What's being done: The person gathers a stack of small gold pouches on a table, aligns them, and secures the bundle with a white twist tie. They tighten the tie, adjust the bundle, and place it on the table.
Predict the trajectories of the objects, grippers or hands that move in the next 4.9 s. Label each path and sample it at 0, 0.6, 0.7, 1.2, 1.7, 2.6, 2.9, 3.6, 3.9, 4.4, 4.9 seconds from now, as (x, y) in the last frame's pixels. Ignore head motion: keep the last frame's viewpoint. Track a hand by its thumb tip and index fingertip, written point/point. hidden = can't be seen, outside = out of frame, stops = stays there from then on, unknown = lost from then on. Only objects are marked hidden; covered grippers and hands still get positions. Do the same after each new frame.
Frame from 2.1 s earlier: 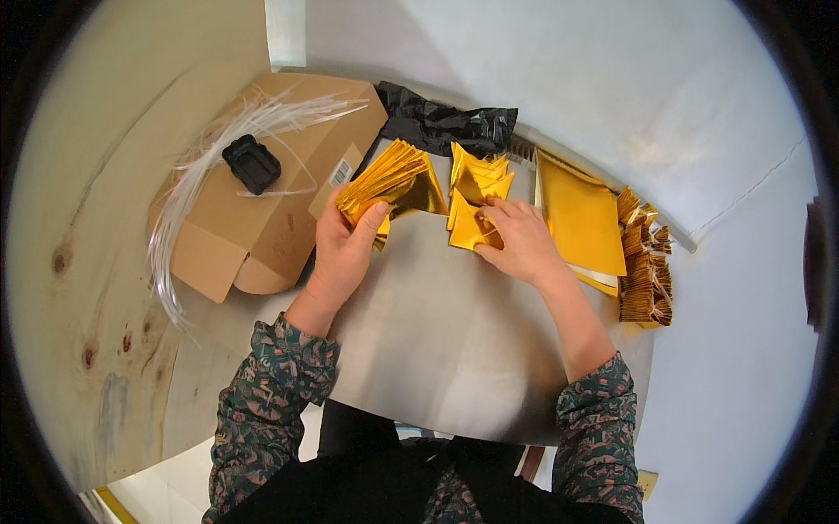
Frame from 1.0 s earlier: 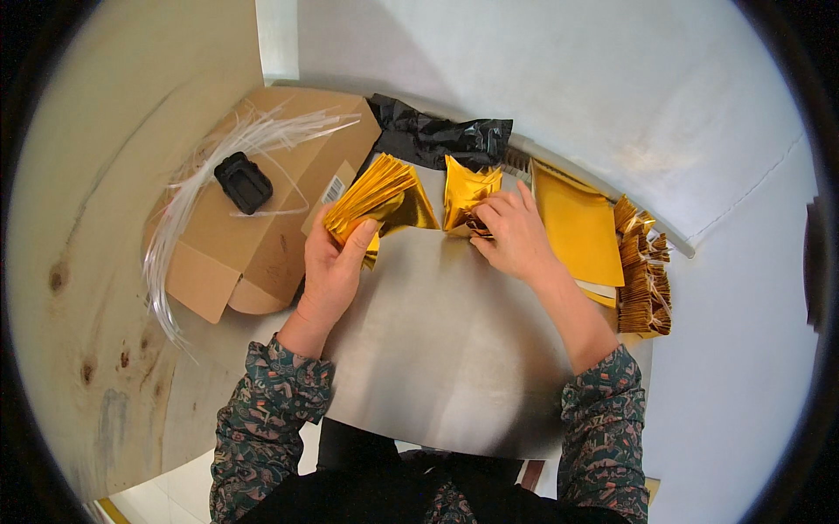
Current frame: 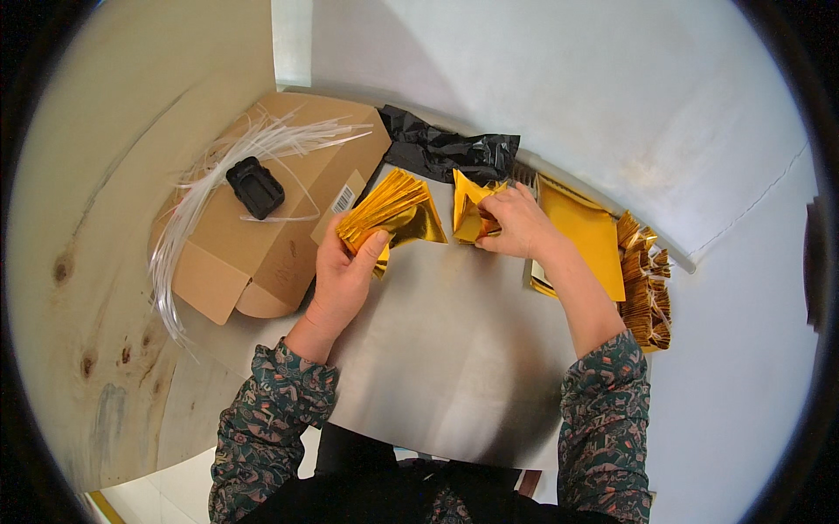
thick stack of folded gold pouches: (389, 215) (381, 217) (381, 220) (366, 226) (345, 234) (463, 411) (502, 443) (523, 461) outside outside outside
small stack of folded gold pouches: (476, 215) (472, 214) (471, 217) (463, 233) (458, 272) (496, 436) (527, 441) (561, 458) (578, 518) hidden hidden
right hand: (484, 243)/(485, 211) (479, 237)/(485, 205) (478, 239)/(485, 207) (468, 266)/(473, 225) (464, 298)/(478, 263) (518, 433)/(493, 389) (551, 435)/(515, 398) (549, 488)/(539, 450) outside/(539, 506) outside/(542, 521) outside

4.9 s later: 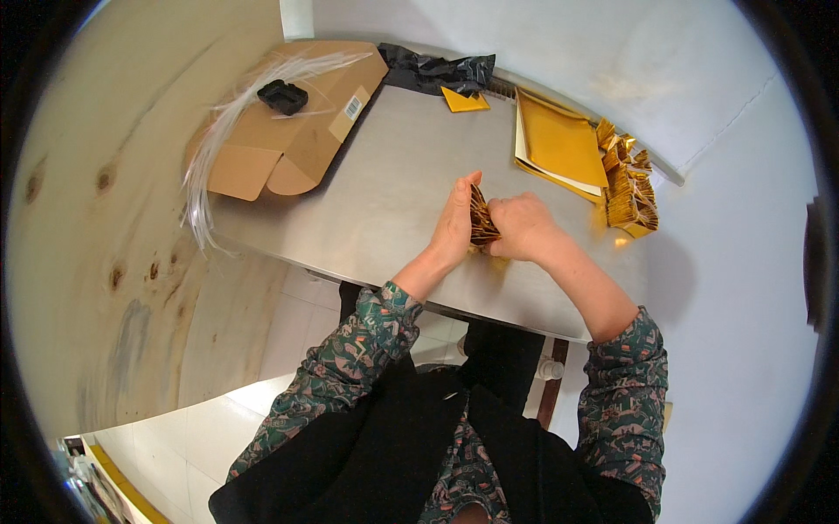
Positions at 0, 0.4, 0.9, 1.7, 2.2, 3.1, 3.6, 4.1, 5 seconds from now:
thick stack of folded gold pouches: (482, 219) (493, 213) (539, 266) (523, 354) (536, 360) (522, 464) (390, 510) (163, 206) (107, 265)
left hand: (454, 178)/(475, 172) (521, 254)/(490, 212) (538, 253)/(544, 244) (533, 355)/(531, 341) (545, 366)/(541, 350) (539, 462)/(544, 435) (399, 450)/(451, 444) (157, 211)/(175, 189) (105, 261)/(109, 252)
right hand: (494, 247)/(501, 223) (496, 249)/(517, 230) (546, 319)/(541, 278) (521, 347)/(508, 307) (533, 350)/(526, 333) (559, 464)/(524, 425) outside/(366, 475) (111, 145)/(140, 144) (106, 138)/(111, 132)

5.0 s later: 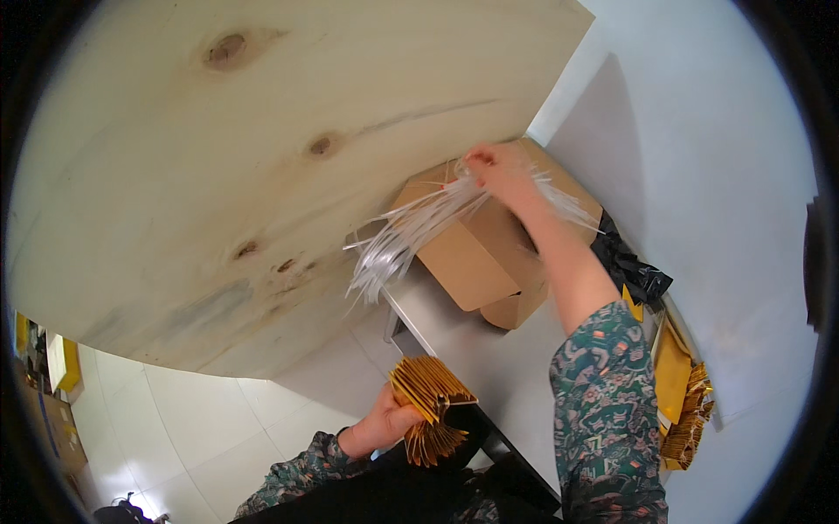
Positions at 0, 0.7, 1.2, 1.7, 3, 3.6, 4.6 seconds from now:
thick stack of folded gold pouches: (430, 406) (536, 193) (615, 221) (691, 447) (702, 494) (696, 508) outside
white plastic tie: (469, 177) (611, 83) (804, 202) (712, 452) (730, 500) (730, 502) outside
left hand: (428, 398)/(436, 384) (550, 188)/(536, 180) (631, 215)/(605, 195) (693, 432)/(700, 435) (709, 480)/(707, 489) (706, 492)/(701, 502) outside
right hand: (464, 162)/(467, 158) (609, 88)/(598, 91) (804, 208)/(795, 199) (715, 457)/(709, 459) unknown

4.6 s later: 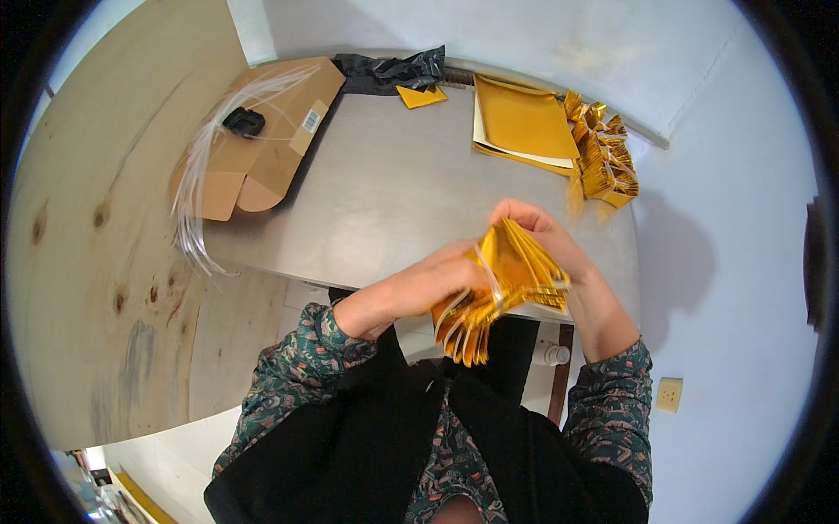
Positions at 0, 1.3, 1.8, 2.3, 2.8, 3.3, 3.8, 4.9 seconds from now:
thick stack of folded gold pouches: (496, 286) (475, 213) (478, 236) (538, 302) (509, 252) (503, 244) (505, 243) (509, 240)
white plastic tie: (490, 278) (508, 247) (494, 277) (525, 314) (512, 263) (504, 252) (509, 251) (523, 284)
left hand: (491, 275)/(507, 277) (442, 161)/(467, 183) (459, 194)/(465, 206) (515, 256)/(519, 275) (482, 208)/(516, 221) (473, 205)/(511, 212) (477, 204)/(515, 213) (514, 255)/(487, 211)
right hand: (496, 232)/(487, 231) (550, 279)/(542, 278) (544, 332)/(548, 327) (528, 249)/(517, 247) (519, 273)/(522, 261) (511, 271)/(511, 256) (518, 260)/(517, 257) (507, 235)/(502, 220)

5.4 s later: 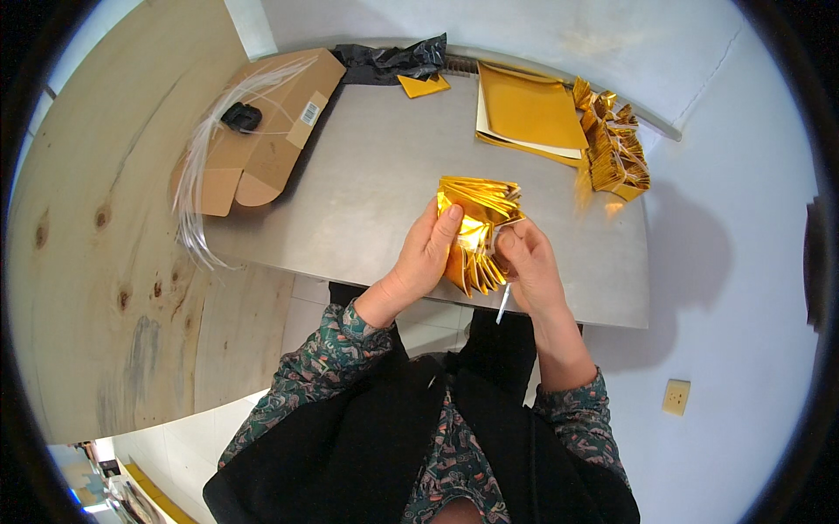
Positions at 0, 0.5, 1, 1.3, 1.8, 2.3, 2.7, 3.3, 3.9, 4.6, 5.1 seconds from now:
thick stack of folded gold pouches: (476, 232) (469, 231) (475, 237) (472, 227) (447, 224) (413, 237) (395, 244) (397, 248) (387, 227) stops
white plastic tie: (492, 249) (475, 244) (493, 239) (479, 216) (428, 189) (360, 197) (330, 198) (348, 212) (370, 230) (360, 224) (356, 221)
left hand: (452, 207)/(473, 201) (448, 204)/(472, 208) (467, 211)/(472, 217) (462, 198)/(448, 188) (426, 203)/(425, 198) (362, 200)/(369, 201) (349, 211)/(354, 211) (351, 217)/(356, 221) (365, 221)/(375, 222) (358, 222)/(365, 215) (344, 223)/(346, 216)
right hand: (497, 228)/(491, 220) (493, 249)/(491, 255) (518, 232)/(504, 235) (498, 205)/(487, 215) (432, 175)/(425, 186) (362, 183)/(352, 186) (323, 197)/(315, 197) (307, 201)/(304, 193) (374, 208)/(364, 195) (371, 227)/(364, 219) (365, 220)/(361, 208)

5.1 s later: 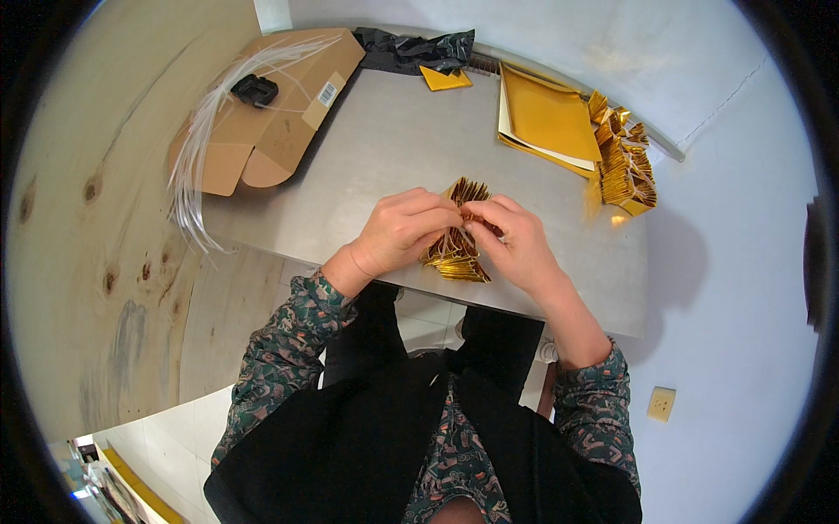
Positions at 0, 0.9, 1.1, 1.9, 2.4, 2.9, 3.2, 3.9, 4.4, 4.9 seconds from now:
thick stack of folded gold pouches: (459, 232) (459, 232) (459, 232) (448, 230) (487, 236) (499, 231) (500, 230) (509, 230) (518, 245) (518, 245)
white plastic tie: (463, 225) (428, 216) (427, 215) (449, 229) (493, 228) (516, 226) (515, 224) (523, 226) (534, 230) (549, 243)
left hand: (446, 226)/(456, 220) (415, 222)/(423, 213) (414, 221)/(420, 212) (415, 214)/(414, 213) (472, 219)/(464, 236) (486, 189)/(485, 212) (482, 190)/(481, 210) (498, 190)/(499, 210) (524, 237)/(517, 229) (539, 249)/(534, 241)
right hand: (473, 226)/(468, 212) (433, 220)/(430, 213) (440, 213)/(435, 204) (480, 244)/(483, 242) (534, 213)/(525, 221) (554, 210)/(547, 225) (555, 209)/(549, 222) (553, 211)/(548, 222) (549, 238)/(538, 237) (565, 246)/(564, 228)

